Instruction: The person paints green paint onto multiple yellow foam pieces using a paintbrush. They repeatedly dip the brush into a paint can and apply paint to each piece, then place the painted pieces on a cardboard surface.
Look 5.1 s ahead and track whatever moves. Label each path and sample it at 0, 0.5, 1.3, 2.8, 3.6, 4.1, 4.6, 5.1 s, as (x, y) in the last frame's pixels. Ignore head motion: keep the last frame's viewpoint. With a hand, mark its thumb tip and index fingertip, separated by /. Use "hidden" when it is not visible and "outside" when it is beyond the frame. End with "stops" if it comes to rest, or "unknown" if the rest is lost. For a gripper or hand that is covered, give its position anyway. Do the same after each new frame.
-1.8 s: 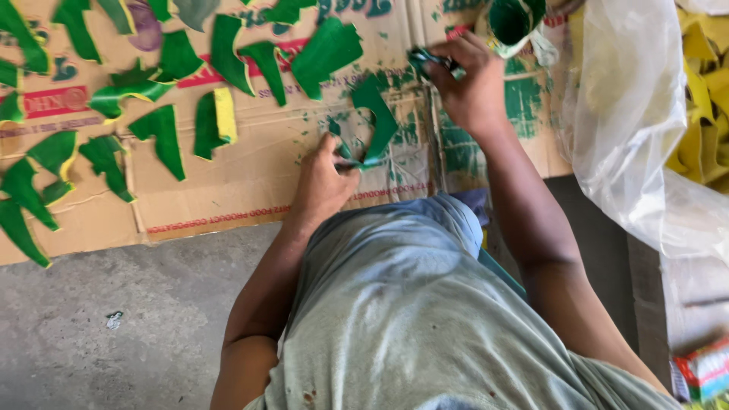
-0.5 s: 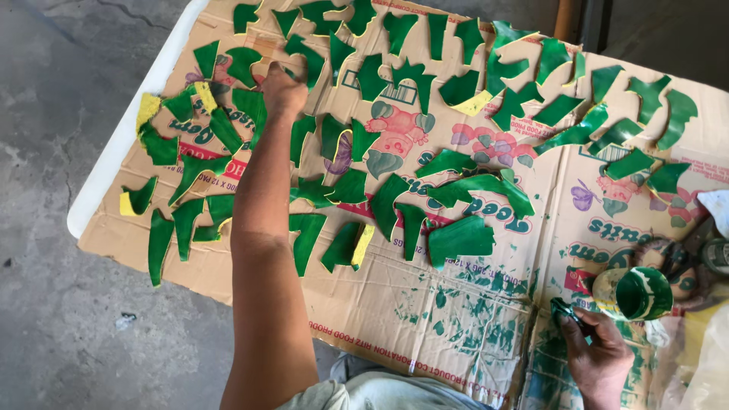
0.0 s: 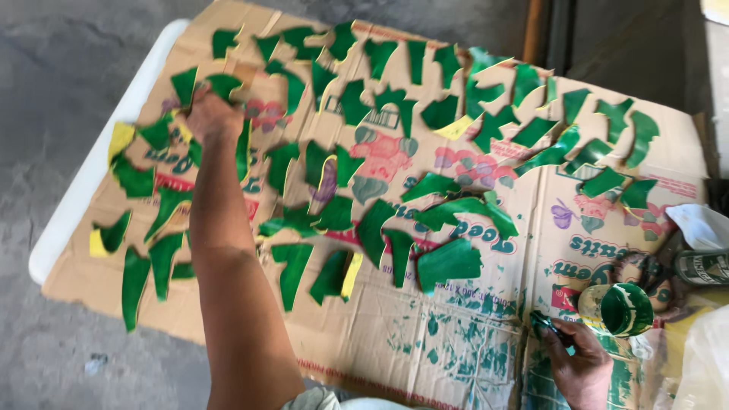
small paint-soaked brush: (548, 327) (555, 336) (664, 300) outside (544, 349) (545, 344) (570, 362) (552, 319)
broad green-painted foam piece with curved tail: (224, 85) (224, 64) (538, 358) (534, 361) (520, 354) (523, 354) (532, 357) (530, 353)
left hand: (239, 105)/(212, 96) (223, 92)/(214, 88) (501, 387)/(503, 372) (473, 363)/(475, 344) (488, 379)/(486, 351) (487, 377)/(483, 354) (491, 380)/(486, 354) (486, 379)/(480, 354)
right hand: (547, 333)/(555, 323) (555, 343)/(559, 331) (669, 306)/(668, 301) outside/(510, 405) (541, 349)/(544, 341) (542, 352)/(545, 345) (566, 360)/(571, 351) (546, 329)/(545, 321)

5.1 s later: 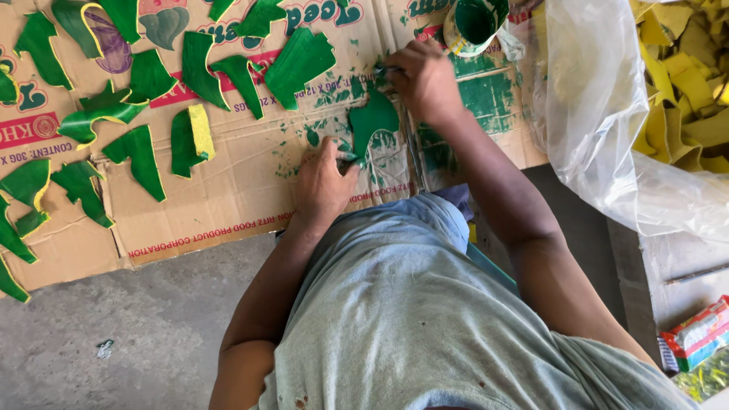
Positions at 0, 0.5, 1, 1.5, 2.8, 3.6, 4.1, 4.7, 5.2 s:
small paint-soaked brush: (387, 73) (392, 52) (363, 114) (349, 188) (402, 54) (442, 87) (431, 84) (400, 82) (398, 83)
broad green-painted foam piece with curved tail: (372, 118) (370, 122) (355, 129) (374, 115) (359, 117) outside outside stops
left hand: (359, 168)/(342, 148) (356, 167)/(339, 147) (349, 166)/(333, 147) (319, 163)/(301, 144) (356, 170)/(329, 128) outside outside outside outside
right hand: (387, 87)/(381, 79) (387, 59)/(387, 49) (366, 117)/(364, 108) (363, 187)/(357, 177) (405, 62)/(411, 50) (444, 93)/(449, 82) (433, 93)/(437, 78) (401, 87)/(403, 74) (402, 93)/(402, 75)

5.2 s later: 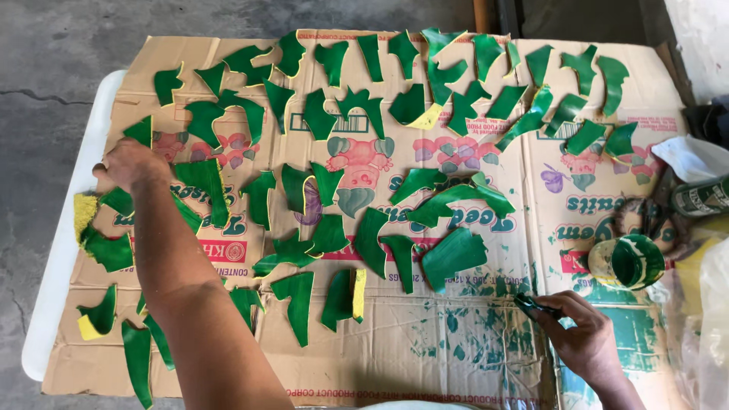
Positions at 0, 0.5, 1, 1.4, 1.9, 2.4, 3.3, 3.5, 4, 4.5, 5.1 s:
small paint-soaked brush: (534, 305) (525, 305) (548, 307) (532, 317) (486, 305) (498, 308) (485, 316) (474, 338) (517, 330) (493, 299) (529, 294)
triangular green-painted foam piece: (140, 131) (219, 141) (491, 319) (492, 319) (482, 325) (486, 322) (481, 324) (494, 313) (490, 320) (487, 324) (495, 321)
left hand: (157, 157)/(138, 154) (207, 183)/(191, 170) (469, 338)/(470, 325) (462, 339)/(462, 319) (459, 343)/(454, 292) (460, 342)/(455, 292) (459, 343)/(452, 293) (448, 339)/(448, 295) (466, 348)/(456, 310) (461, 342)/(451, 308) (457, 339)/(451, 311)
right hand: (537, 315)/(539, 300) (532, 314)/(534, 303) (548, 310)/(553, 300) (530, 322)/(533, 311) (493, 311)/(490, 306) (500, 310)/(498, 304) (486, 320)/(486, 310) (480, 345)/(477, 337) (514, 337)/(516, 325) (496, 305)/(498, 299) (534, 300)/(534, 295)

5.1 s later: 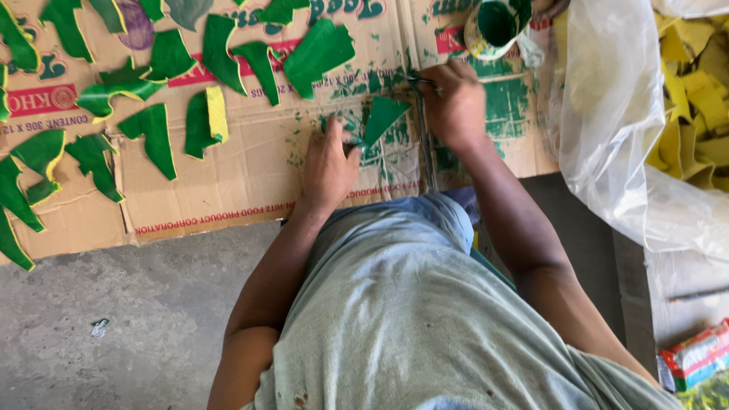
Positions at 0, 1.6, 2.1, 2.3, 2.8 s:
small paint-soaked brush: (419, 80) (429, 108) (398, 109) (400, 122) (425, 129)
triangular green-painted foam piece: (383, 116) hidden outside stops
right hand: (425, 86)/(424, 79) (435, 111)/(429, 96) (406, 111)/(403, 102) (407, 124)/(404, 119) (432, 131)/(426, 123)

